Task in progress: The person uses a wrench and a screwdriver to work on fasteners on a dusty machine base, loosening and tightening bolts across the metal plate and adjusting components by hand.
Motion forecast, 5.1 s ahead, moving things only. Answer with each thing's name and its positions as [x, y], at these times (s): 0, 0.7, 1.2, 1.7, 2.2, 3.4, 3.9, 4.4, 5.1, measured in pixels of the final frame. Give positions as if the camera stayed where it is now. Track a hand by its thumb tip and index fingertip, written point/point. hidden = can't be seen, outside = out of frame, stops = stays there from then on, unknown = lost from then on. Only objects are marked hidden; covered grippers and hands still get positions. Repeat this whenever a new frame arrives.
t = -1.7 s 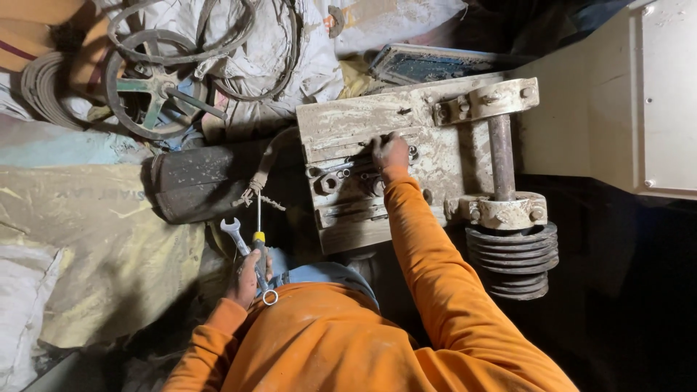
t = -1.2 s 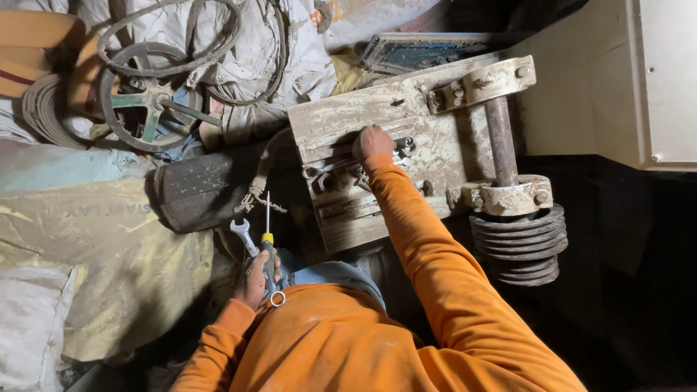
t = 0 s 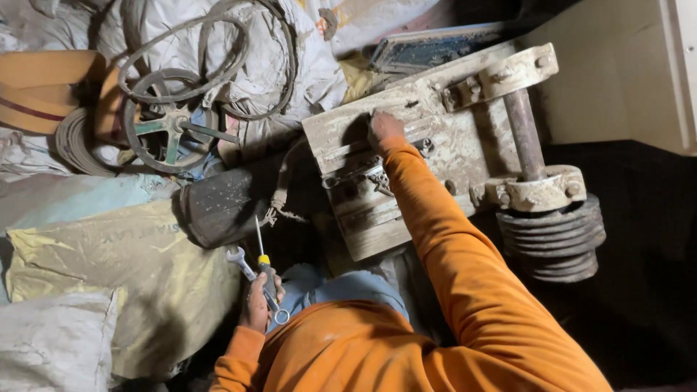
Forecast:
silver combination wrench: [257, 284] [302, 287] [428, 322] [471, 354] [430, 316] [326, 242] [325, 181] [353, 119] [326, 225]
yellow and gray screwdriver: [264, 260] [301, 255] [411, 276] [448, 306] [410, 273] [391, 251] [406, 240] [414, 280] [382, 198]
small dark bolt: hidden hidden [513, 347] [552, 378] hidden hidden hidden hidden hidden
left hand: [262, 273]/[274, 272] [316, 280]/[318, 275] [480, 326]/[470, 310] [518, 352]/[514, 346] [450, 302]/[457, 299] [322, 224]/[330, 240] [330, 172]/[337, 186] [357, 110]/[359, 121] [329, 213]/[326, 228]
right hand: [376, 128]/[378, 122] [391, 169]/[392, 171] [496, 316]/[491, 299] [526, 338]/[504, 345] [470, 352]/[479, 340] [397, 292]/[406, 279] [403, 267]/[413, 269] [406, 300]/[415, 302] [414, 216]/[411, 190]

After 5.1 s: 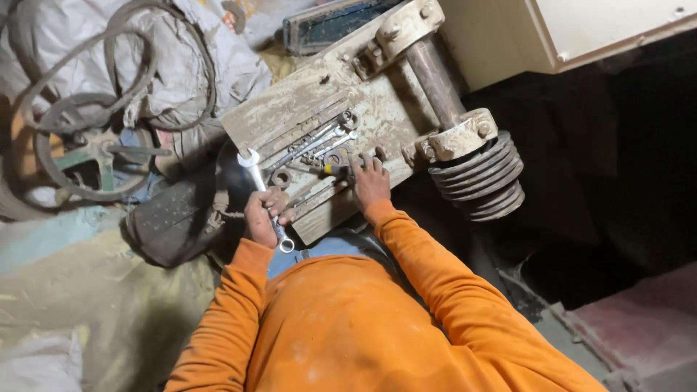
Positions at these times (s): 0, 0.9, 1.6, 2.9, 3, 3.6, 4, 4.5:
silver combination wrench: [267, 201] [265, 242] [215, 251] [272, 286] [274, 283] [267, 276] [260, 277] [262, 272]
yellow and gray screwdriver: [329, 170] [325, 171] [325, 171] [327, 168] [314, 177] [365, 123] [357, 125] hidden
small dark bolt: hidden hidden [274, 95] [314, 107] stops
left hand: [267, 189]/[267, 204] [269, 230]/[277, 240] [218, 240]/[222, 256] [273, 280]/[279, 280] [275, 277]/[282, 277] [268, 276]/[271, 261] [263, 289]/[261, 264] [264, 284]/[263, 261]
right hand: [359, 179]/[351, 156] [323, 143]/[318, 140] [304, 103]/[302, 87] [337, 172]/[337, 161] [336, 196]/[320, 176] [373, 125]/[379, 127] [363, 134]/[357, 134] [325, 160]/[326, 159]

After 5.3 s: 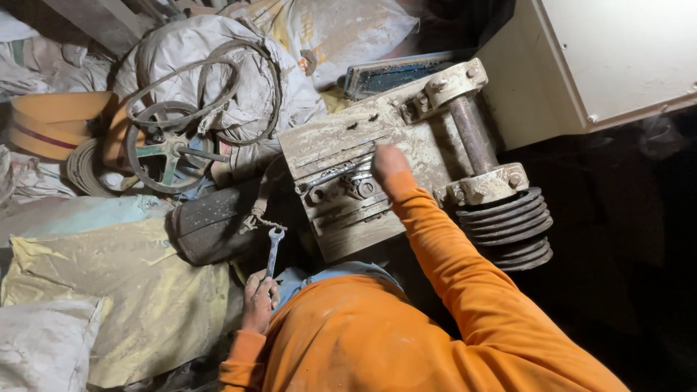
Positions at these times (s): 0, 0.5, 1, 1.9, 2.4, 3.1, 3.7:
silver combination wrench: [270, 272] [278, 273] [278, 276] [284, 276] [290, 264] [294, 251] [289, 246]
left hand: [267, 278]/[266, 283] [274, 279]/[280, 278] [273, 280]/[281, 279] [275, 282]/[283, 289] [283, 267]/[290, 274] [286, 255]/[292, 264] [283, 252]/[289, 258]
right hand: [379, 155]/[378, 158] [361, 167]/[362, 167] [351, 163]/[354, 164] [325, 171]/[340, 172] [336, 163]/[348, 166] [310, 196]/[316, 193] [399, 135]/[402, 138]

